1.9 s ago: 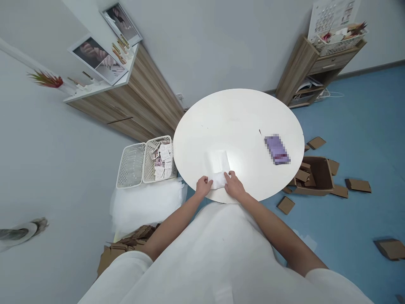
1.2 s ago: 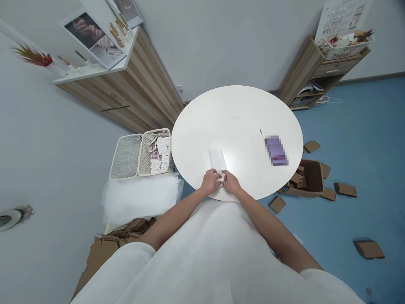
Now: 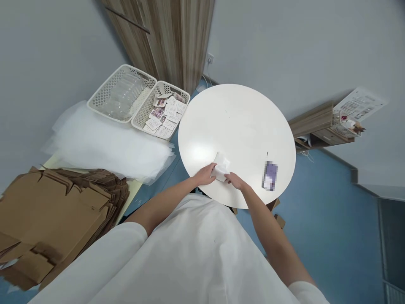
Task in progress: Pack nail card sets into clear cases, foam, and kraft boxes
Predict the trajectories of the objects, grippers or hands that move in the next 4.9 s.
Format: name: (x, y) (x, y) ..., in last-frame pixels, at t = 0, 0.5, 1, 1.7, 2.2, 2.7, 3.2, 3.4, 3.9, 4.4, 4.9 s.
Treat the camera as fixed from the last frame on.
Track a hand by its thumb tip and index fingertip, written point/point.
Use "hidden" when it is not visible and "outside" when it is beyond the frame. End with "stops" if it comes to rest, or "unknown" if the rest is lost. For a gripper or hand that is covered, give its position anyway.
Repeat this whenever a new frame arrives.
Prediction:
white foam-wrapped nail case: (221, 168) (219, 166) (220, 167) (209, 154) (192, 129) stops
kraft cardboard mailer box: (51, 221) (51, 221) (51, 221) (51, 221) (51, 221) (51, 221) (51, 221) (51, 221) (51, 221) outside outside
left hand: (216, 177)/(218, 167) (217, 168)/(216, 163) (215, 169)/(209, 162) (203, 158)/(199, 151) (185, 139)/(185, 128) (187, 140)/(183, 126) (187, 165)/(187, 157) (177, 175)/(178, 168) (132, 195)/(130, 187) (80, 246)/(64, 239) (71, 248)/(82, 241)
right hand: (225, 175)/(222, 178) (226, 167)/(225, 168) (221, 180)/(223, 171) (213, 166)/(213, 158) (194, 141)/(196, 132) (195, 140)/(198, 131) (206, 162)/(208, 153) (200, 168)/(198, 163) (145, 190)/(144, 184) (91, 213)/(81, 205) (78, 201)/(79, 193)

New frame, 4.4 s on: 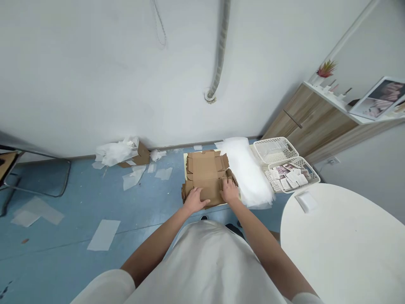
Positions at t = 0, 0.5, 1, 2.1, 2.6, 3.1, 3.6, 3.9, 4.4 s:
kraft cardboard mailer box: (206, 175) (208, 173) (209, 172) (259, 191) (336, 268) (334, 287) (340, 282) (344, 282) (332, 278)
left hand: (209, 201)/(205, 189) (211, 198)/(211, 199) (206, 194)/(207, 195) (241, 200)/(235, 179) (304, 250)/(314, 243) (309, 259)/(316, 254) (313, 248)/(314, 245) (321, 261)/(327, 249) (305, 273)/(333, 273)
right hand: (222, 190)/(223, 181) (234, 181)/(234, 178) (228, 187)/(231, 179) (283, 227)/(292, 214) outside outside outside outside outside

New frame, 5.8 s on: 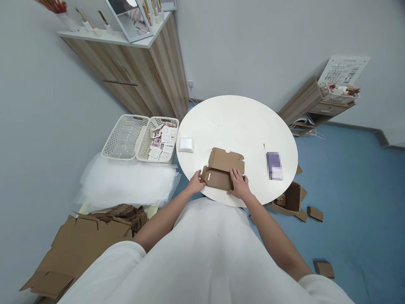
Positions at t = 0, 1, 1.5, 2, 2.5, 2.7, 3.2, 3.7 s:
kraft cardboard mailer box: (224, 171) (219, 176) (220, 173) (222, 173) (222, 171) (222, 173) (232, 167) (241, 161)
left hand: (206, 184)/(201, 171) (203, 184)/(202, 180) (211, 195)/(208, 170) (212, 193)/(210, 170) (213, 194)/(211, 171) (214, 194)/(210, 171) (221, 183)/(213, 170) (230, 176)/(225, 170)
right hand: (229, 192)/(230, 170) (221, 199)/(223, 175) (222, 196)/(224, 173) (240, 186)/(244, 181) (232, 185)/(233, 185) (234, 188)/(236, 189) (241, 181)/(246, 185) (251, 178)/(252, 177)

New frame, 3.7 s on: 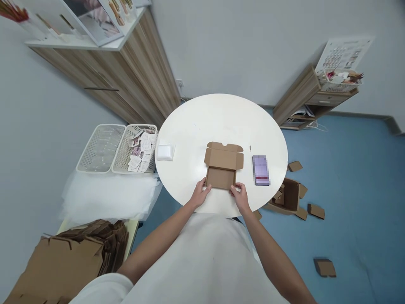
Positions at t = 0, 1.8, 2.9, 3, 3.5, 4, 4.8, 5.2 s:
white foam-wrapped nail case: (165, 152) (168, 156) (223, 174) (224, 174) (222, 173) (221, 176) hidden hidden
kraft cardboard mailer box: (223, 167) (226, 161) (226, 161) (226, 161) (226, 161) (225, 163) (224, 178) (222, 181)
left hand: (210, 185)/(207, 177) (164, 160)/(164, 155) (217, 176)/(218, 168) (215, 178)/(218, 167) (214, 183)/(220, 176) (205, 154)/(209, 158) (204, 170)/(213, 170) (216, 193)/(214, 182)
right hand: (233, 187)/(235, 185) (173, 162)/(176, 159) (230, 181)/(229, 171) (230, 181)/(228, 173) (228, 185)/(224, 183) (246, 157)/(242, 157) (248, 177)/(237, 174) (231, 197)/(231, 188)

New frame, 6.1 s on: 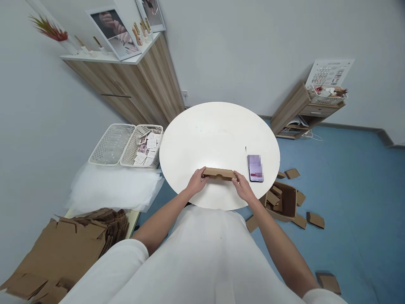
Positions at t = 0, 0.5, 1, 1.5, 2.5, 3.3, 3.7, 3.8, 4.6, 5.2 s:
kraft cardboard mailer box: (218, 174) (220, 170) (220, 171) (219, 171) (212, 189) (223, 190) (285, 210) (299, 213) hidden hidden
left hand: (208, 178)/(207, 167) (210, 170)/(207, 160) (207, 163)/(209, 168) (206, 168)/(206, 164) (201, 190)/(198, 185) (215, 186)/(212, 180) (283, 203)/(275, 193) (297, 207)/(290, 198) (292, 207)/(287, 197) (194, 189)/(193, 185)
right hand: (234, 179)/(234, 171) (235, 166)/(231, 170) (235, 166)/(232, 172) (235, 170)/(233, 167) (221, 194)/(232, 188) (235, 193)/(238, 186) (297, 218)/(301, 214) (310, 223)/(313, 219) (315, 221)/(327, 220) (209, 187)/(209, 184)

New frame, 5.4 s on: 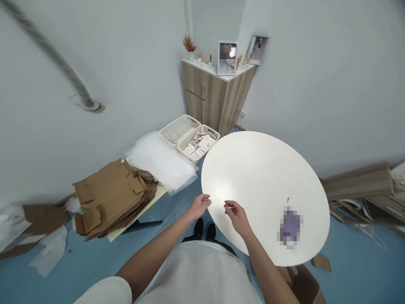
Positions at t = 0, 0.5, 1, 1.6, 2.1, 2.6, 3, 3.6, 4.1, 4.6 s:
small card of pink nails: hidden (190, 148) (190, 148) (190, 148) (190, 148) (193, 144) (192, 160) (219, 194) (241, 198) (241, 200)
left hand: (212, 200)/(211, 197) (185, 190)/(185, 187) (174, 164)/(174, 161) (188, 149)/(187, 144) (191, 150)/(192, 147) (191, 147)/(190, 141) (188, 165)/(191, 156) (216, 190)/(216, 194) (237, 193)/(235, 197) (240, 192)/(241, 192)
right hand: (227, 207)/(225, 203) (206, 186)/(205, 184) (194, 166)/(195, 164) (194, 150)/(195, 148) (190, 153)/(191, 152) (195, 148)/(197, 146) (195, 168)/(197, 164) (227, 198)/(224, 201) (248, 203)/(247, 201) (248, 205)/(248, 204)

